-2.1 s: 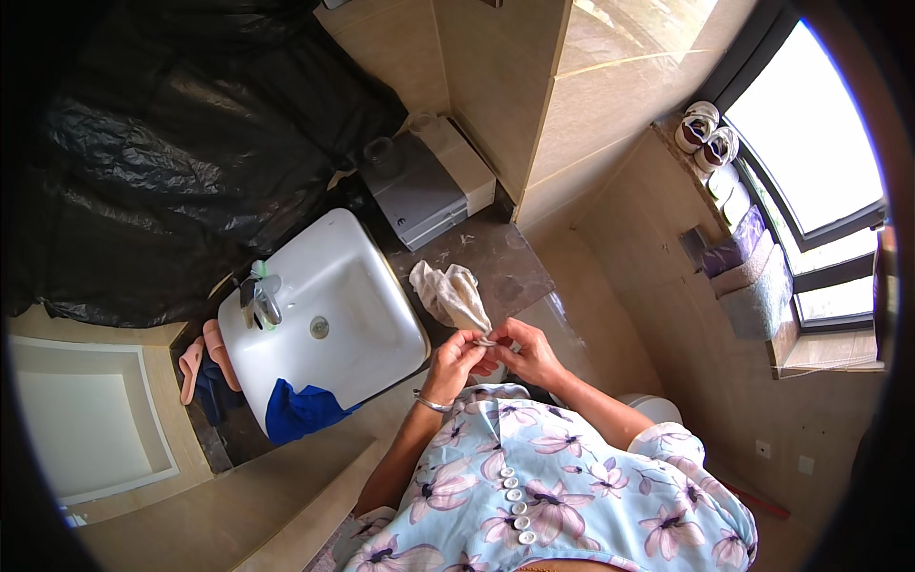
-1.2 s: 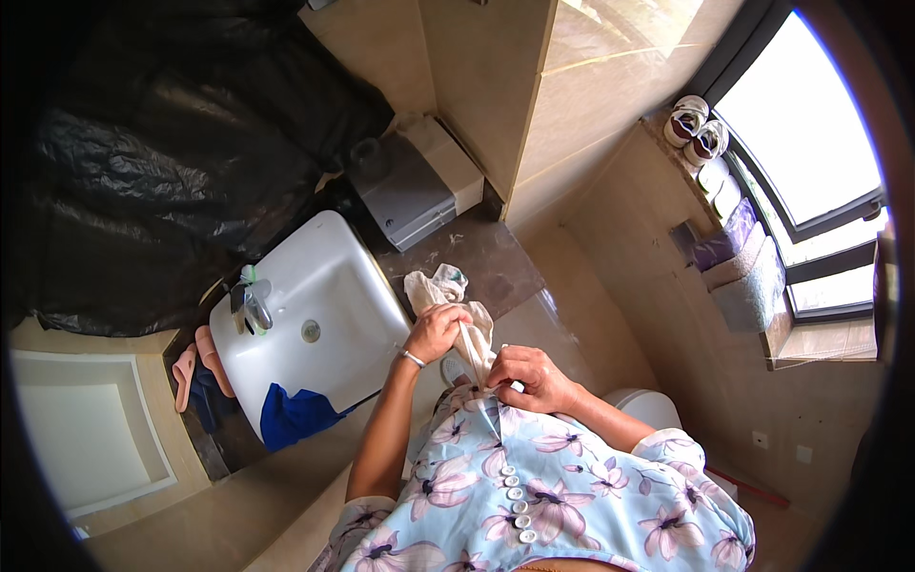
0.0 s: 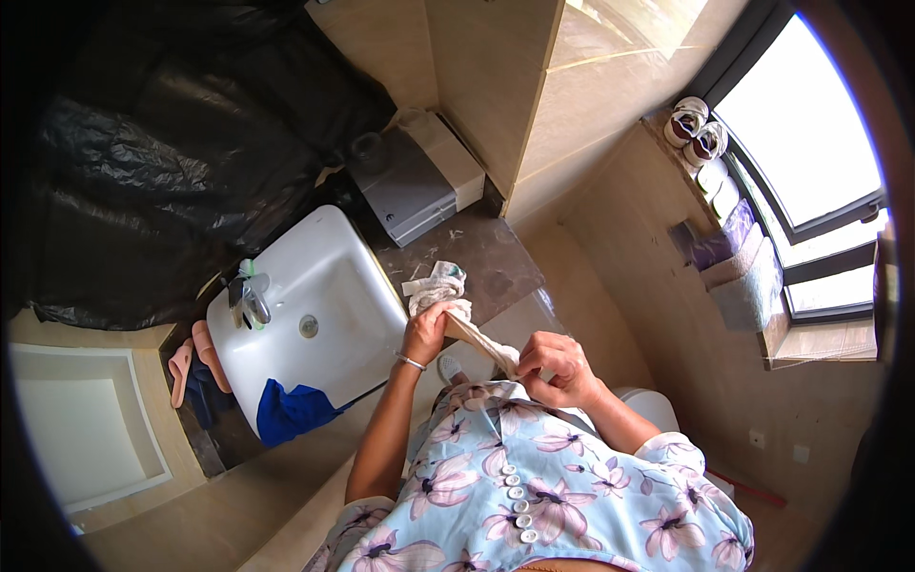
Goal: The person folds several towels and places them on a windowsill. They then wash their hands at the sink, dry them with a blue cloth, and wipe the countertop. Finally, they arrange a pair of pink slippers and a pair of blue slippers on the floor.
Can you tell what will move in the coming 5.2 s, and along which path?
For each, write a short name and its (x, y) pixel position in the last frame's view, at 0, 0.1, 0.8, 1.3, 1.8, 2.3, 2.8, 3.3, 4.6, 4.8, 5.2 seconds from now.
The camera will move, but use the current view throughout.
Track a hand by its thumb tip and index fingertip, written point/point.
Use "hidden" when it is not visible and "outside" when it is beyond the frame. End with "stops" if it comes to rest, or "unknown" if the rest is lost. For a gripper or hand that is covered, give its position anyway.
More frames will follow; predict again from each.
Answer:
cream towel with striped ends: (455, 312) (450, 311) (438, 296) (451, 301) (487, 296) (504, 294) (513, 301) (521, 310) (472, 337) (471, 317) (488, 330)
left hand: (444, 313)/(451, 306) (433, 311)/(436, 303) (469, 329)/(468, 323) (471, 336)/(467, 326) (445, 314)/(433, 305) (463, 330)/(448, 317) (477, 335)/(474, 329) (481, 331)/(483, 321) (455, 314)/(455, 311) (463, 329)/(464, 320) (466, 342)/(466, 329)
right hand: (527, 374)/(525, 373) (534, 358)/(532, 355) (480, 333)/(476, 316) (499, 322)/(495, 317) (537, 275)/(535, 272) (543, 264)/(542, 260) (545, 279)/(543, 276) (548, 302)/(544, 297) (462, 322)/(455, 307) (474, 327)/(474, 319) (504, 313)/(503, 307)

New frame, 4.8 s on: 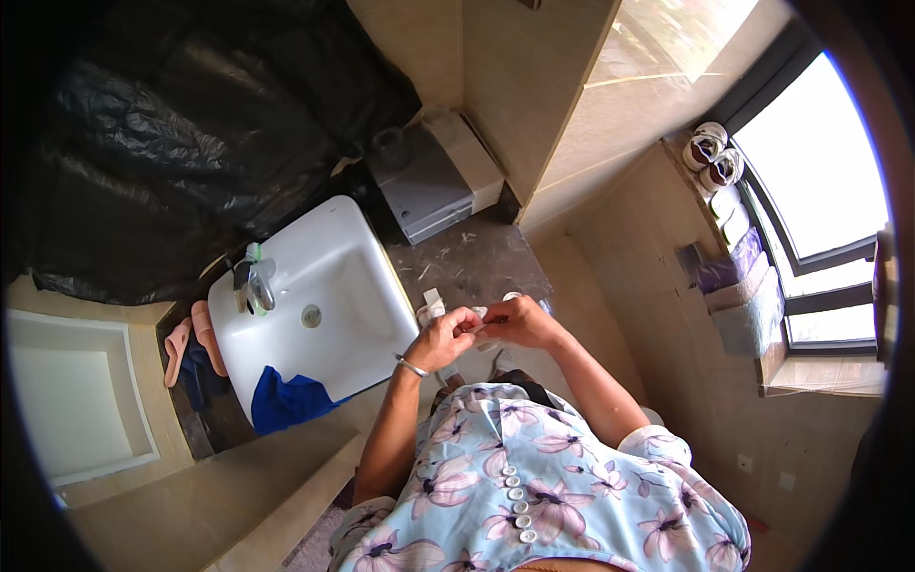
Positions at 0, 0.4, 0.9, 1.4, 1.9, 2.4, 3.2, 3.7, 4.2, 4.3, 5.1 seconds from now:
cream towel with striped ends: (482, 322) (498, 337) (510, 321) (488, 299) (470, 290) (470, 317) (472, 304) stops
left hand: (473, 333)/(474, 325) (473, 346)/(474, 333) (468, 333)/(466, 326) (433, 315)/(425, 311) (458, 304)/(452, 300) (457, 322)/(453, 314) (458, 329)/(457, 322) (448, 355)/(448, 349) (464, 342)/(460, 339) (460, 338)/(458, 336) (455, 336)/(454, 331)
right hand: (484, 332)/(485, 324) (518, 322)/(518, 316) (544, 311)/(543, 306) (537, 285)/(537, 279) (481, 297)/(469, 277) (480, 304)/(474, 300) (472, 337)/(464, 326) (497, 339)/(487, 328) (490, 335)/(484, 327) (492, 333)/(484, 328) (492, 332)/(477, 323)

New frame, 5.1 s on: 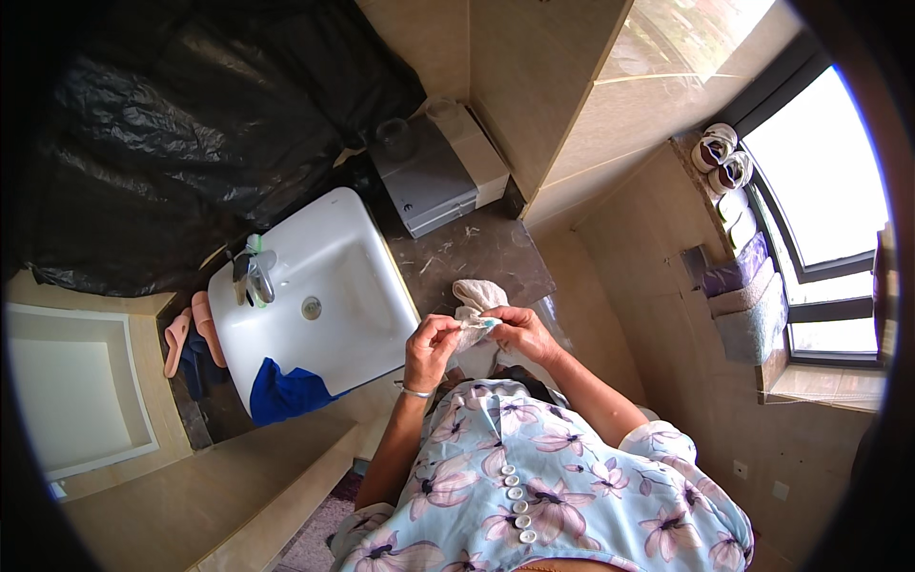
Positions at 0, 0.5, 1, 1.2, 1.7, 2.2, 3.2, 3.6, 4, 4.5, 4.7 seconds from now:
cream towel with striped ends: (476, 309) (478, 312) (461, 307) (477, 304) (471, 301) (468, 302) (474, 307) (478, 320) (452, 311) (469, 286) (472, 281)
left hand: (455, 334)/(454, 329) (458, 330)/(457, 322) (410, 294)/(410, 296) (443, 303)/(442, 303) (470, 315)/(468, 313) (477, 324)/(472, 317) (477, 315)/(473, 299) (458, 313)/(456, 299) (414, 308)/(410, 289) (400, 290)/(394, 268) (404, 283)/(399, 264)
right hand: (492, 331)/(478, 321) (488, 340)/(475, 333) (514, 296)/(506, 272) (508, 302)/(505, 273) (485, 312)/(486, 292) (484, 315)/(485, 288) (491, 315)/(483, 279) (483, 329)/(478, 301) (491, 325)/(491, 310) (521, 272)/(519, 257) (521, 260)/(519, 245)

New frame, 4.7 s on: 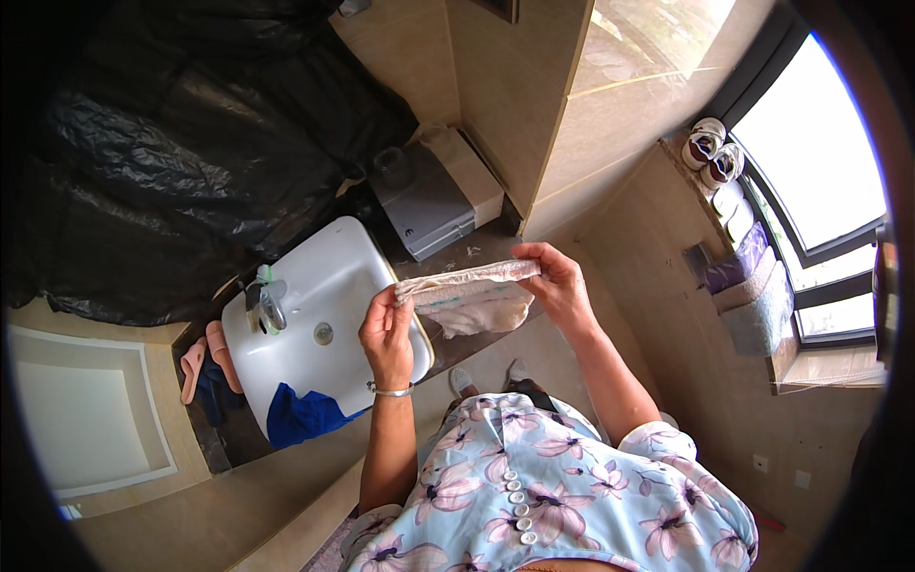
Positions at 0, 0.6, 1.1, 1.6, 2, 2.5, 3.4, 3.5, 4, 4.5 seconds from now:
cream towel with striped ends: (469, 297) (472, 264) (486, 319) (487, 313) (487, 318) (488, 314) (534, 340) (550, 343) (601, 348) (676, 343)
left hand: (405, 303)/(399, 286) (415, 296)/(412, 282) (466, 368)/(465, 362) (464, 347)/(463, 342) (457, 313)/(449, 302) (474, 346)/(454, 341) (486, 333)/(487, 332) (481, 318)/(486, 322) (594, 330)/(600, 330) (667, 324)/(663, 318)
right hand: (514, 275)/(511, 260) (521, 270)/(517, 257) (530, 348)/(523, 338) (527, 338)/(524, 327) (510, 293)/(515, 277) (488, 346)/(488, 332) (548, 329)/(538, 328) (564, 334)/(549, 332) (629, 347)/(618, 342) (705, 354)/(698, 347)

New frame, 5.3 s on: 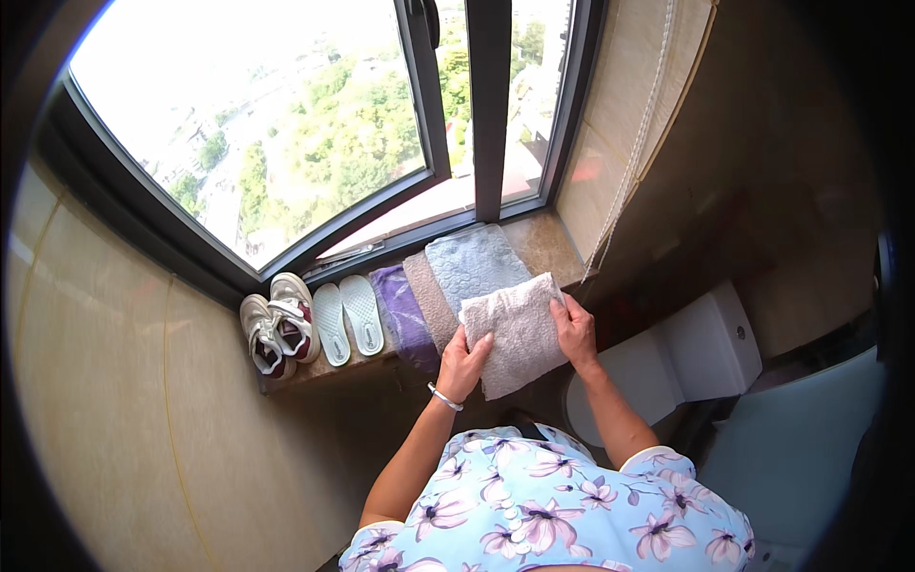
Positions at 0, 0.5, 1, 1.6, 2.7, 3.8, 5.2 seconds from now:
cream towel with striped ends: (515, 333) (503, 277) (506, 279) (518, 270) (519, 290) (541, 257) (512, 267)
left hand: (487, 337)/(484, 322) (488, 288)/(468, 275) (473, 257)/(461, 250) (500, 236)/(496, 230) (513, 357)/(516, 344) (478, 194)/(469, 182) (462, 241)/(454, 234)
right hand: (551, 299)/(551, 295) (533, 261)/(540, 247) (530, 267)/(534, 251) (529, 254)/(529, 233) (565, 336)/(559, 325) (569, 177)/(572, 169) (538, 228)/(544, 214)

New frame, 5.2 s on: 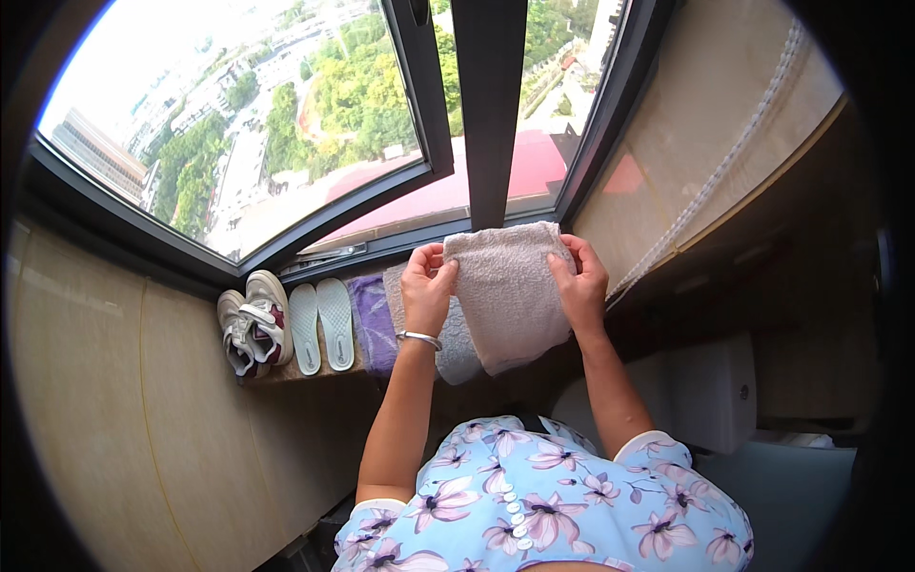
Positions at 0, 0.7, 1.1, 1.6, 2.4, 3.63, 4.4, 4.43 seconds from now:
left hand: (453, 263)/(445, 251) (481, 368)/(476, 361) (499, 374)/(484, 371) (503, 377)/(506, 370) (488, 284)/(476, 256) (491, 310)/(467, 281) (451, 337)/(435, 312) (441, 331)/(426, 306)
right hand: (546, 262)/(556, 243) (471, 273)/(477, 253) (528, 314)/(529, 307) (540, 347)/(536, 342) (489, 268)/(494, 246) (503, 282)/(515, 253) (448, 321)/(449, 291) (443, 319)/(444, 289)

